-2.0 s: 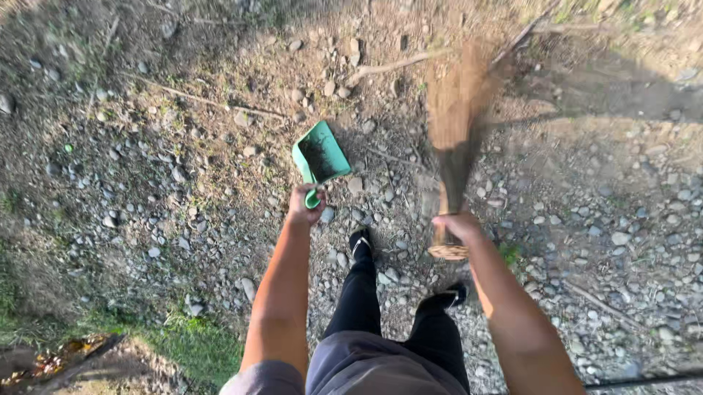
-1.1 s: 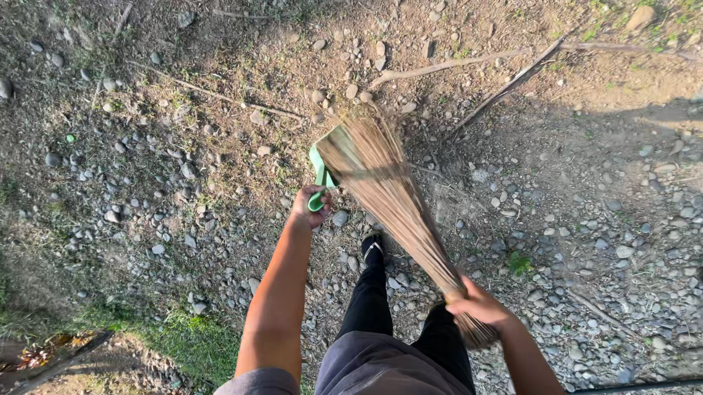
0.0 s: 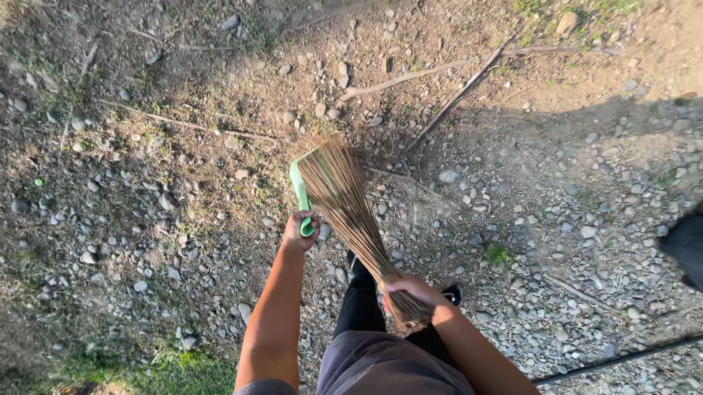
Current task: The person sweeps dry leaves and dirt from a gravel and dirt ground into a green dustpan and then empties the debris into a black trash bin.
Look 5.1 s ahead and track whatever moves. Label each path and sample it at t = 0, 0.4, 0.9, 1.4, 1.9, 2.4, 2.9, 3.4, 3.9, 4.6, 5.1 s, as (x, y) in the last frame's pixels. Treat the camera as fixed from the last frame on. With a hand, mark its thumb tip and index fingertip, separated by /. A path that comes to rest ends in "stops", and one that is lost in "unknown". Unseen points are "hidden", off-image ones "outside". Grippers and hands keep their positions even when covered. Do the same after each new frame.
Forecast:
green long-handled dustpan: (304, 176) (368, 158) (663, 160) outside outside outside outside outside outside outside outside
brown stick broom: (354, 225) (492, 222) (677, 257) outside outside outside outside outside outside outside outside
left hand: (312, 212)/(311, 214) (339, 220)/(342, 222) (560, 226)/(557, 229) outside outside outside outside outside outside outside outside
right hand: (388, 286)/(384, 284) (491, 295)/(485, 283) (628, 318)/(611, 304) outside outside outside outside outside outside outside outside

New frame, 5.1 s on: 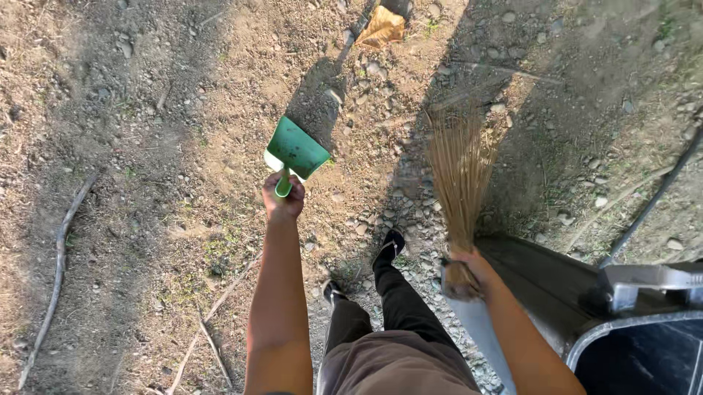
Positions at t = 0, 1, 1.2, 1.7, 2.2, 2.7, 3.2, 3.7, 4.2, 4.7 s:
green long-handled dustpan: (295, 151) (259, 111) (243, 92) (209, 69) (201, 55) (202, 85) (177, 117) (130, 171) (128, 176) (48, 161)
brown stick broom: (460, 197) (363, 149) (442, 86) (334, 84) (301, 65) outside (221, 28) (188, 107) (182, 110) (129, 108)
broad yellow-brown dry leaf: (381, 29) (381, 29) (381, 29) (261, 52) (218, 35) (169, 105) (169, 105) (177, 147) (199, 190) (143, 168)
left hand: (281, 170)/(284, 172) (240, 143)/(247, 139) (226, 129)/(231, 127) (211, 97)/(215, 92) (199, 77)/(201, 77) (183, 107)/(186, 107) (171, 178)/(176, 174) (132, 185)/(133, 186) (140, 188)/(142, 189) (93, 213)/(109, 199)
right hand: (451, 257)/(453, 250) (436, 226)/(431, 187) (463, 158)/(475, 136) (421, 117)/(407, 99) (361, 94)/(358, 76) (317, 20)/outside (319, 12)/outside (249, 123)/(244, 96) (236, 137)/(224, 106) (215, 104)/(191, 64)

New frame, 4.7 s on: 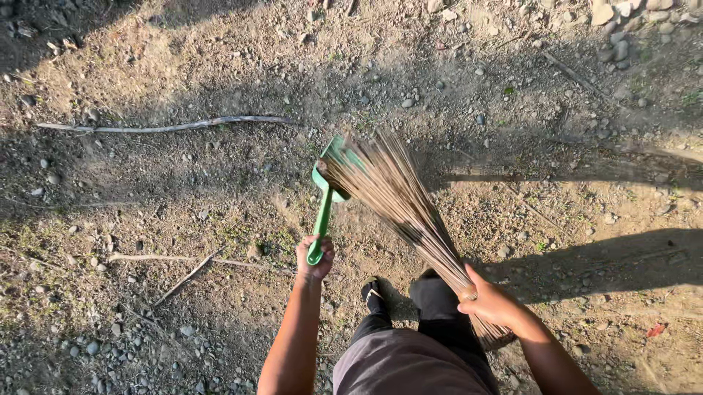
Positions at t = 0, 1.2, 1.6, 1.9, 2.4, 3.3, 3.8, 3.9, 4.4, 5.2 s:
green long-handled dustpan: (335, 176) (356, 1) outside outside outside outside outside outside outside outside
brown stick broom: (409, 219) (464, 8) outside outside outside outside outside outside outside outside
broad yellow-brown dry leaf: (325, 168) (331, 73) (323, 55) (320, 46) (320, 49) (321, 46) (320, 43) (321, 43) (320, 42) (251, 81)
left hand: (318, 233)/(328, 226) (329, 0)/(331, 1) outside outside outside outside outside outside outside (208, 2)/(211, 2)
right hand: (460, 308)/(469, 261) (466, 52)/(477, 57) outside outside outside outside outside outside outside outside

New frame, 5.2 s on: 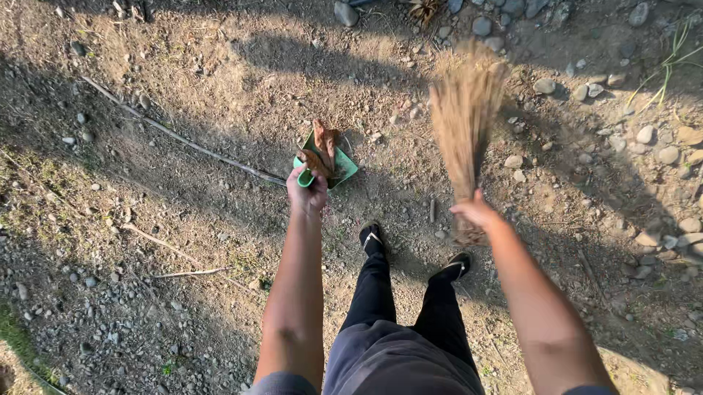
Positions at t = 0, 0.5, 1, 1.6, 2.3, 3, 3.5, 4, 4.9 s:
green long-handled dustpan: (327, 162) (329, 149) (337, 154) (341, 169) (309, 154) (403, 232) (369, 370) outside outside
brown stick broom: (464, 143) (482, 193) (447, 223) (405, 252) (321, 204) (378, 290) outside outside outside
broad yellow-brown dry leaf: (313, 162) (323, 144) (329, 143) (331, 154) hidden hidden hidden hidden outside
long reddish-orange dry leaf: (324, 140) (332, 125) (337, 131) (339, 145) (374, 172) (423, 208) (408, 371) outside outside
short brown twig: (432, 124) (432, 124) (356, 122) (363, 141) hidden hidden hidden hidden hidden
left hand: (305, 164)/(308, 164) (322, 163)/(320, 165) (333, 160)/(332, 161) (329, 158)/(333, 160) (306, 151)/(314, 160) (355, 260)/(359, 256) (333, 380)/(331, 375) outside outside
right hand: (453, 214)/(479, 193) (475, 276)/(494, 250) (464, 326)/(479, 295) (409, 330)/(425, 301) (289, 266)/(315, 252) (306, 340)/(354, 327) outside outside outside

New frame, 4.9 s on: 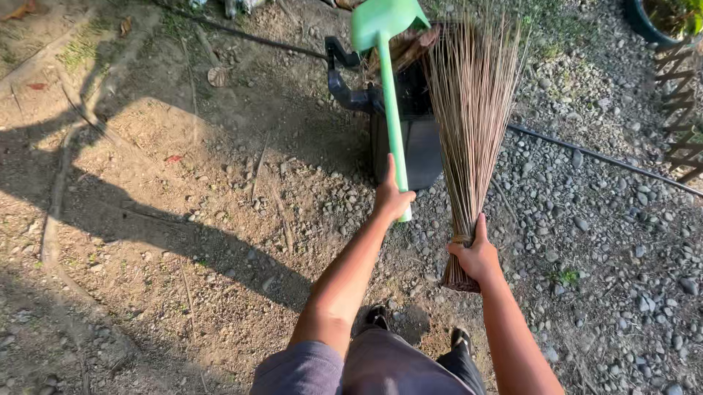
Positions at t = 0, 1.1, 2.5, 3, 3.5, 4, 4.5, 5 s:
green long-handled dustpan: (388, 24) (386, 58) (241, 164) (259, 154) (256, 149) (254, 154) (212, 125) (198, 83)
brown stick broom: (470, 148) (502, 126) (338, 169) (314, 172) (316, 174) (313, 160) (271, 137) (231, 65)
left hand: (409, 199)/(386, 157) (440, 212)/(400, 176) (250, 188)/(253, 190) (270, 146)/(273, 148) (265, 144)/(267, 146) (269, 152)/(271, 153) (201, 156)/(210, 154) (186, 111)/(191, 108)
right hand: (452, 250)/(489, 218) (496, 240)/(500, 206) (364, 201)/(367, 186) (328, 186)/(340, 185) (316, 190)/(329, 193) (310, 179)/(326, 182) (293, 157)/(303, 142) (257, 92)/(268, 78)

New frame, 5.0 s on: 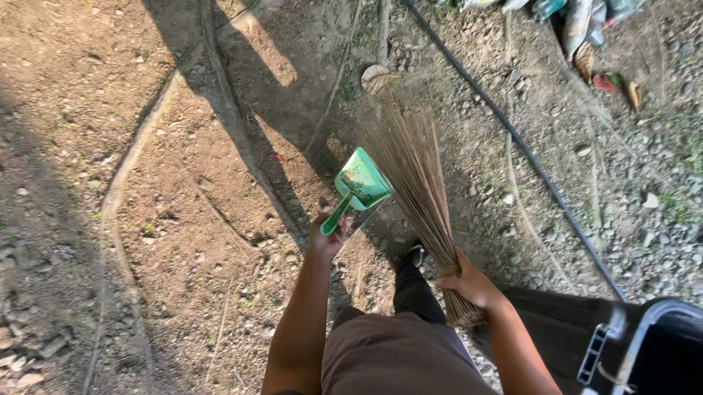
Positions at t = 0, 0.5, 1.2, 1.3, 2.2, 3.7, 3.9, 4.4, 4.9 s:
green long-handled dustpan: (362, 181) (362, 97) (350, 58) (346, 57) (333, 21) outside outside outside outside
brown stick broom: (421, 197) (447, 95) (417, 43) (411, 51) outside outside outside outside outside
round pale brown dry leaf: (377, 79) (377, 79) (377, 79) hidden hidden (279, 40) (273, 38) (251, 17) outside
left hand: (327, 210)/(337, 213) (349, 131)/(357, 130) (359, 65)/(365, 67) (357, 66)/(360, 68) (352, 63)/(357, 62) outside outside outside outside
right hand: (438, 281)/(458, 246) (482, 151)/(490, 131) (438, 61)/(444, 59) (460, 55)/(454, 58) outside outside outside outside outside

